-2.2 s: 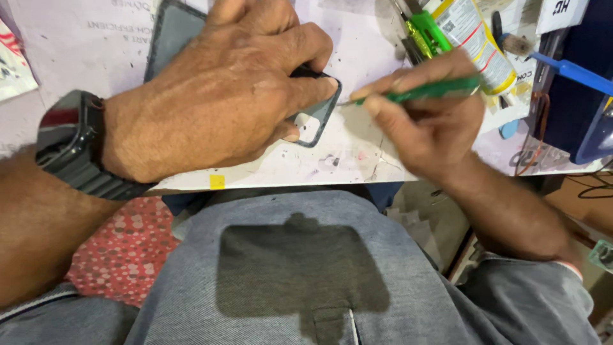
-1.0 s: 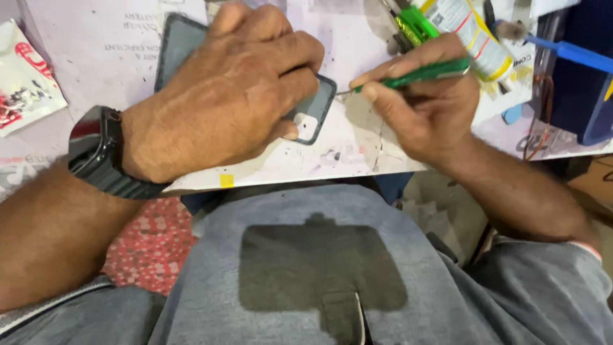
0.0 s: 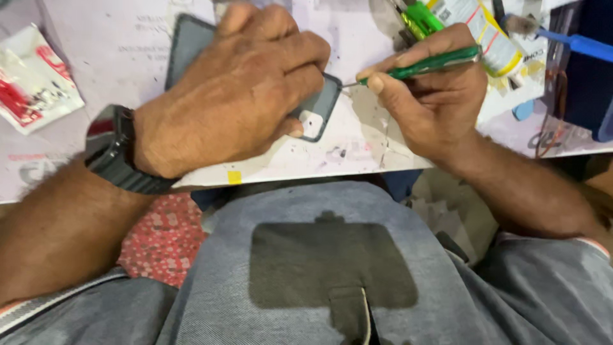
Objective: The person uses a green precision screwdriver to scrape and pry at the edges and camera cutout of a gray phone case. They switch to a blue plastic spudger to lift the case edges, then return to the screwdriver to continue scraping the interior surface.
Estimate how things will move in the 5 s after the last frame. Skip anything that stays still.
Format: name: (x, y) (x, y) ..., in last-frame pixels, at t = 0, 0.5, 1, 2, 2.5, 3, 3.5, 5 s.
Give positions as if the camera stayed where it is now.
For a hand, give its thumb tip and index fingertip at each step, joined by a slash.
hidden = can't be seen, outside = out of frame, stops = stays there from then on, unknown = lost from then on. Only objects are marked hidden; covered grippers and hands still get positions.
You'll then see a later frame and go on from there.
gray phone panel: (253, 77) (248, 76) (249, 28) (251, 44) stops
green precision screwdriver: (414, 70) (396, 96) (382, 84) (382, 112) (394, 88) (386, 99) (392, 93) (383, 107)
left hand: (303, 139)/(320, 93) (286, 136)/(316, 100) (305, 106)/(312, 73) (302, 118)/(304, 81) (304, 124)/(309, 80) stops
right hand: (372, 95)/(394, 78) (360, 109)/(382, 91) (345, 95)/(347, 84) (345, 97)/(357, 91) (351, 95)/(361, 90) (354, 92)/(362, 86) (348, 105)/(356, 97) (339, 107)/(352, 103)

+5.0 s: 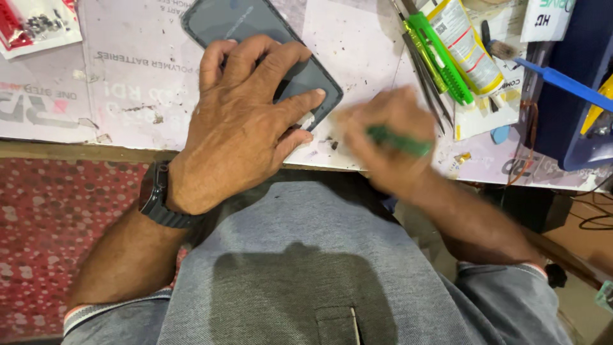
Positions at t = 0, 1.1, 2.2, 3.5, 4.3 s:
gray phone panel: (262, 56) (270, 65) (281, 66) (277, 77) (276, 72)
black metal tweezers: (426, 86) (426, 86) (426, 86) (401, 158) (368, 167)
left hand: (308, 142)/(319, 99) (290, 117)/(292, 101) (291, 113)/(295, 98) (310, 124)/(289, 92) (308, 117)/(290, 95)
right hand: (344, 131)/(359, 129) (310, 201)/(309, 143) (299, 177)/(312, 125) (371, 147)/(392, 142) (347, 149)/(367, 153)

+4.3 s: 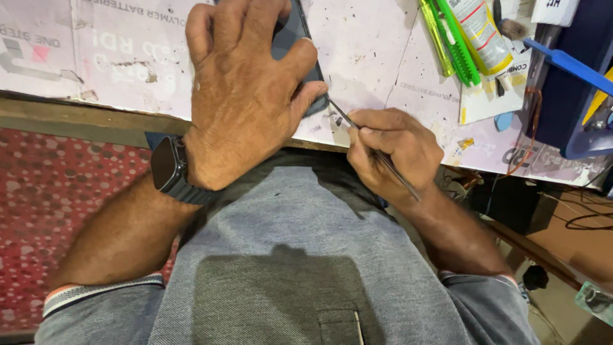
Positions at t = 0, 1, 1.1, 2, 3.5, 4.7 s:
gray phone panel: (285, 38) (284, 37) (287, 38) (288, 39) (299, 48) (299, 54)
black metal tweezers: (374, 149) (391, 138) (388, 152) (394, 33) (391, 103) (386, 107)
left hand: (316, 91)/(299, 65) (317, 85)/(301, 65) (317, 84)/(299, 66) (308, 76)/(299, 67) (305, 99)/(298, 59) (304, 106)/(301, 59)
right hand: (353, 129)/(375, 133) (364, 128)/(383, 127) (364, 131)/(383, 128) (320, 114)/(340, 106) (363, 111)/(357, 99) (339, 120)/(335, 108)

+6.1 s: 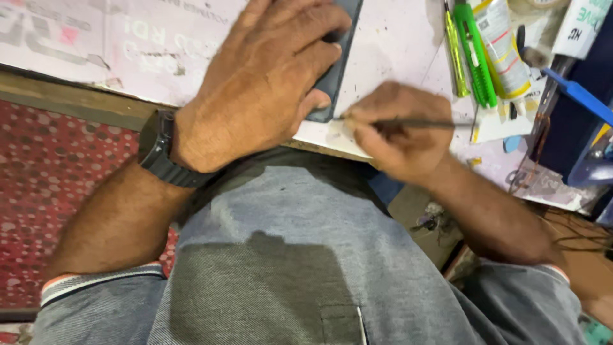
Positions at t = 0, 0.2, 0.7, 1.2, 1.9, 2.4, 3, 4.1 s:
gray phone panel: (331, 48) (333, 45) (322, 38) (324, 31) (327, 32) (328, 26) (334, 36) (336, 41)
black metal tweezers: (406, 123) (408, 123) (432, 81) (436, 64) (434, 72) (443, 47) (486, 1) outside
left hand: (324, 103)/(328, 58) (325, 103)/(329, 58) (328, 107)/(339, 58) (323, 107)/(340, 58) (327, 106)/(344, 55) (328, 106)/(343, 56) (325, 118)/(346, 73) (324, 122)/(345, 73)
right hand: (355, 124)/(359, 107) (357, 122)/(360, 107) (372, 85)/(380, 75) (377, 57)/(383, 53) (378, 66)/(384, 59) (391, 42)/(400, 39) (411, 9)/outside outside

